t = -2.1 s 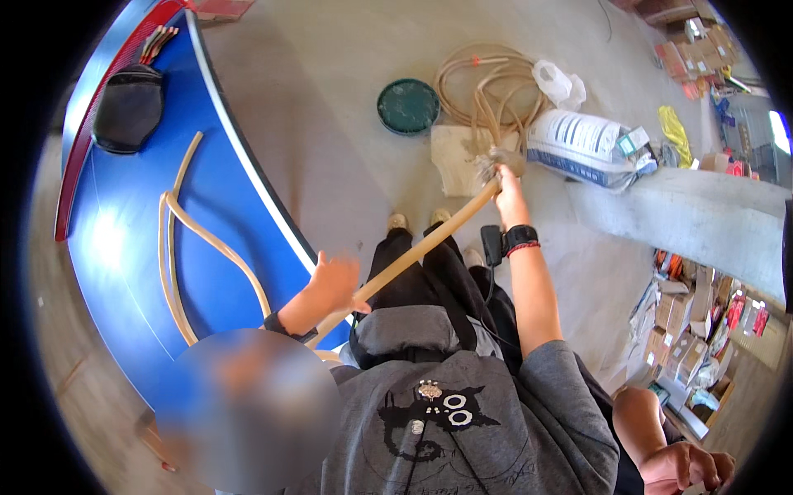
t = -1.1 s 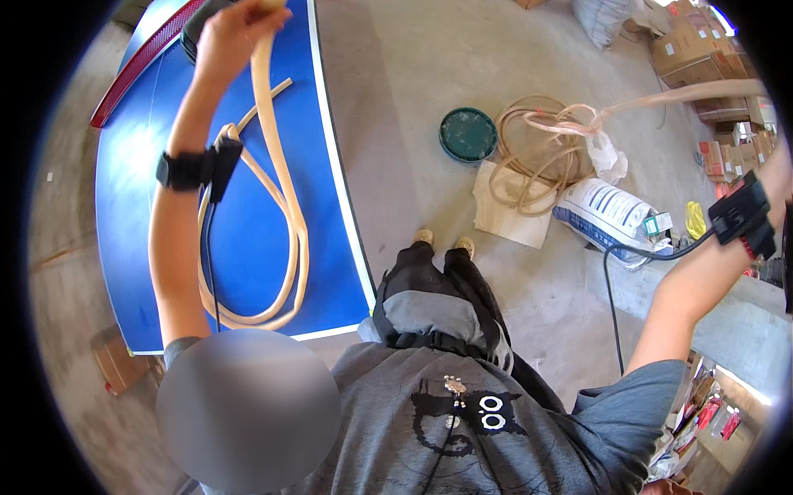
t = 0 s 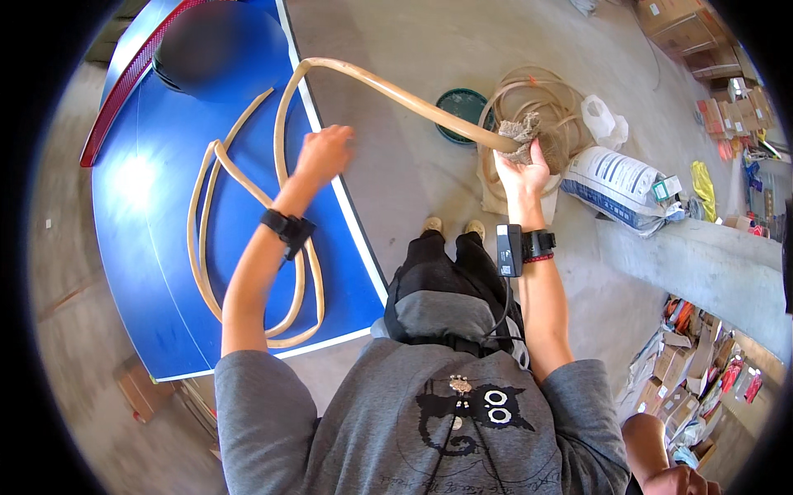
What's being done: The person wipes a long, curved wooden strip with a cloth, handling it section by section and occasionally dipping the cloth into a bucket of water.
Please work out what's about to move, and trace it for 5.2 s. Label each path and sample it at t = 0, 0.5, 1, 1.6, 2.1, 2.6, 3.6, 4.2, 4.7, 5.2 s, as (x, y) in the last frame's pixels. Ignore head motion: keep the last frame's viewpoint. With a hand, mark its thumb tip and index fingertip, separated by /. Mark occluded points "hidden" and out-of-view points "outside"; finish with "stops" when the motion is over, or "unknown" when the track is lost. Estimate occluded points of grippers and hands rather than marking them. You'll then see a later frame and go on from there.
long tan hose: (434, 114) (433, 128) (435, 157) (478, 192) (459, 214) (469, 234) (416, 198) (453, 132) (425, 145) (394, 198)
gray-brown cloth: (519, 136) (527, 162) (507, 171) (493, 164) (489, 171) (544, 155) (470, 203) (531, 111) (491, 119) (445, 190)
left hand: (347, 148)/(352, 135) (485, 175)/(496, 149) (482, 181)/(482, 174) (471, 206)/(459, 196) (434, 231)/(424, 231) (396, 234)/(403, 230) (474, 252)/(456, 242) (503, 177)/(485, 154) (469, 189)/(448, 177) (440, 237)/(425, 228)
right hand: (538, 140)/(529, 126) (533, 160)/(521, 147) (521, 166)/(510, 157) (502, 162)/(491, 158) (492, 178)/(483, 178) (552, 151)/(545, 145) (476, 194)/(465, 191) (528, 109)/(522, 95) (481, 119)/(474, 105) (446, 186)/(441, 181)

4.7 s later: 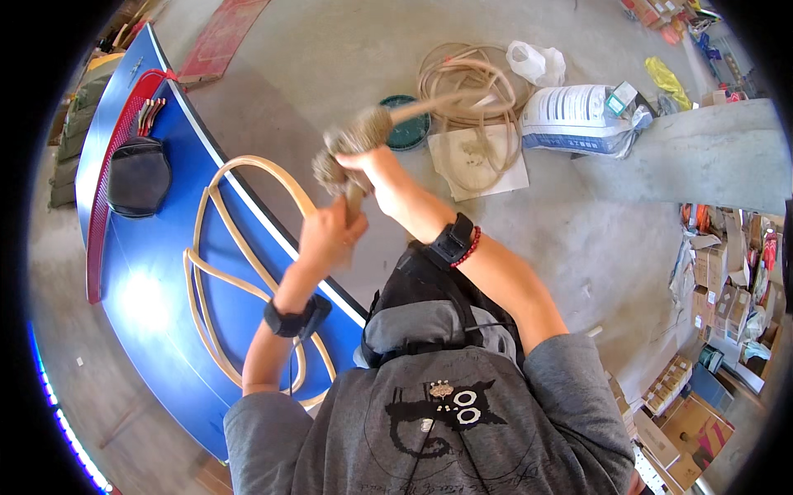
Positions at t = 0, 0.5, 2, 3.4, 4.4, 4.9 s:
long tan hose: (305, 204) (328, 246) (391, 232) (394, 179) (421, 205) (396, 189)
gray-brown cloth: (349, 148) (372, 216) (414, 190) (467, 178) (479, 178) (488, 202)
left hand: (362, 219)/(342, 217) (379, 262)/(365, 259) (365, 228)/(344, 212) (299, 236)/(295, 239) (385, 210)/(383, 203) (379, 181)/(372, 181)
right hand: (337, 156)/(331, 145) (370, 213)/(366, 209) (433, 174)/(428, 167) (476, 177)/(463, 170) (482, 156)/(471, 163) (485, 190)/(486, 195)

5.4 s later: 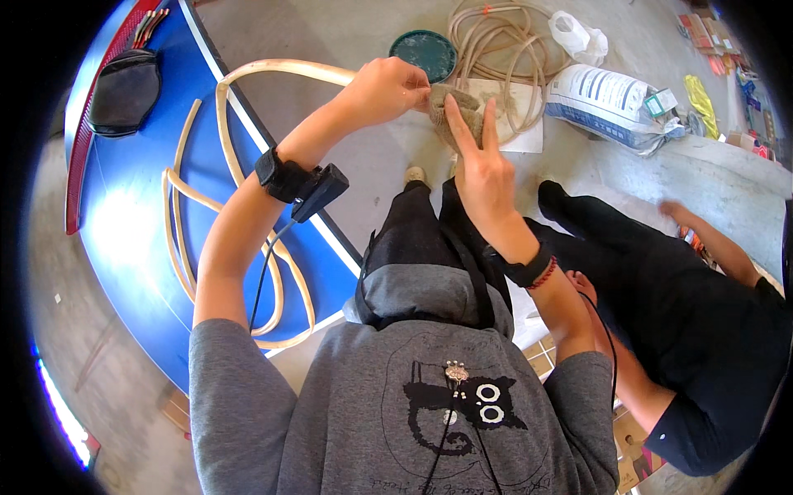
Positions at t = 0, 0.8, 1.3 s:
long tan hose: (335, 75) (419, 84) (419, 88)
gray-brown cloth: (451, 114) (491, 187) (524, 197)
left hand: (427, 94)/(419, 93) (398, 69)/(388, 68) (396, 72)/(386, 72)
right hand: (476, 150)/(456, 101) (497, 188)/(497, 167) (557, 166)/(516, 158)

